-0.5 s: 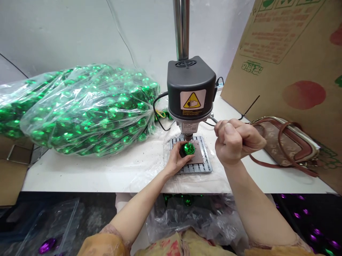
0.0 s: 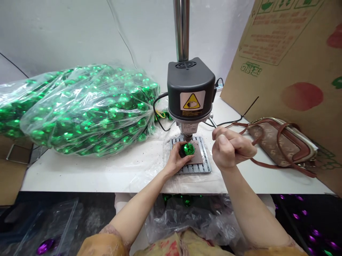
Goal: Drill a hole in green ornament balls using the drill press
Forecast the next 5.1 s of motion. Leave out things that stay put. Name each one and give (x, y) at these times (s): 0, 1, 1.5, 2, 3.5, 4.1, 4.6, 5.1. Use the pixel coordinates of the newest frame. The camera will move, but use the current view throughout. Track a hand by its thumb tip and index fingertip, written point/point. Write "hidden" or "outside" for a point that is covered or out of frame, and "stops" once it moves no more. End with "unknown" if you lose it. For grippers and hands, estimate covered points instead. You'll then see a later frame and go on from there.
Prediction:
drill press feed lever: (213, 123) (213, 116) (210, 114) (211, 113) (215, 116) (216, 118) (214, 120) (214, 122)
shiny green ornament ball: hidden (164, 116) hidden hidden (188, 149) stops
left hand: (193, 155)/(187, 144) (160, 148)/(164, 147) unknown
right hand: (219, 138)/(227, 151) (227, 92)/(231, 113) (224, 92)/(230, 115) (225, 94)/(231, 116) (229, 91)/(234, 116) (229, 105)/(236, 128) (226, 123)/(231, 140) (222, 133)/(230, 148)

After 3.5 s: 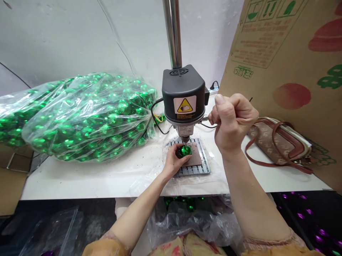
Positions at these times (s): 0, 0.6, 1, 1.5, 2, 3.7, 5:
right hand: (218, 96)/(225, 118) (219, 108)/(227, 129) (218, 125)/(225, 141) (215, 134)/(225, 148) (215, 96)/(224, 119) (217, 97)/(223, 119) (218, 97)/(225, 119)

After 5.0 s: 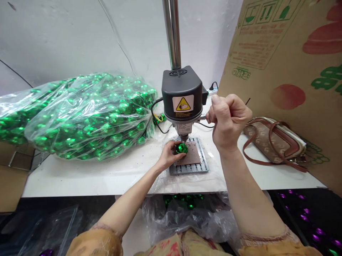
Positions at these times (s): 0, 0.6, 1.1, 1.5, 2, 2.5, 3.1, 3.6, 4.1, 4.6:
shiny green ornament ball: (182, 149) (186, 150) (186, 150) (186, 150) (187, 150) (197, 199) hidden hidden hidden hidden
left hand: (185, 153)/(182, 143) (191, 155)/(185, 144) (191, 155)/(184, 144) (191, 155)/(184, 144) (191, 155)/(184, 145) (198, 207)/(198, 192) (156, 150)/(161, 150) unknown
right hand: (214, 97)/(221, 118) (214, 97)/(221, 118) (215, 118)/(223, 135) (213, 128)/(221, 143) (212, 131)/(220, 146) (212, 95)/(221, 115) (212, 96)/(218, 116) (212, 97)/(218, 117) (212, 98)/(217, 117) (214, 96)/(220, 118)

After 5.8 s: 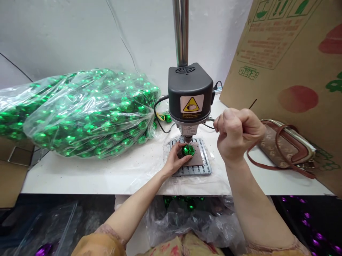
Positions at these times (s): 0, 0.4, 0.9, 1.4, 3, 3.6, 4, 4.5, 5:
drill press feed lever: (214, 120) (213, 122) (213, 124) (214, 120) (210, 114) (213, 118) (214, 118) (214, 119) (213, 122)
shiny green ornament ball: (168, 118) (168, 118) (168, 118) (168, 118) hidden (178, 149) (185, 149) (188, 151) (188, 150)
right hand: (227, 111)/(233, 132) (224, 123)/(231, 141) (222, 134)/(229, 149) (224, 108)/(232, 131) (224, 96)/(229, 119) (227, 96)/(229, 120) (228, 96)/(231, 120) (226, 102)/(232, 124) (223, 124)/(231, 142)

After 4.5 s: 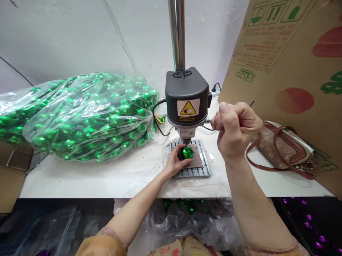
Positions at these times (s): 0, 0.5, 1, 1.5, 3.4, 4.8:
drill press feed lever: (211, 122) (210, 124) (210, 126) (210, 121) (206, 116) (211, 119)
shiny green ornament ball: hidden hidden hidden hidden (159, 127) (184, 149)
left hand: (193, 158)/(186, 147) (193, 158)/(186, 147) (193, 158)/(186, 147) (193, 158)/(186, 147) (162, 126)/(159, 123) (187, 153)/(182, 144)
right hand: (222, 105)/(228, 127) (220, 127)/(228, 144) (217, 138)/(226, 152) (217, 104)/(228, 126) (215, 93)/(223, 113) (219, 87)/(227, 112)

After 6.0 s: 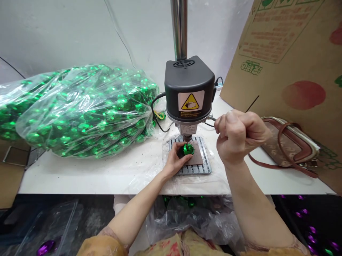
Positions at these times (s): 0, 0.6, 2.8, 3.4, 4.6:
shiny green ornament ball: hidden hidden (156, 124) (173, 145) (187, 150)
left hand: (192, 155)/(185, 145) (192, 155)/(185, 145) (161, 130)/(160, 122) (169, 140)/(170, 136) (191, 156)/(186, 143)
right hand: (228, 114)/(236, 136) (223, 132)/(231, 148) (228, 93)/(233, 119) stops

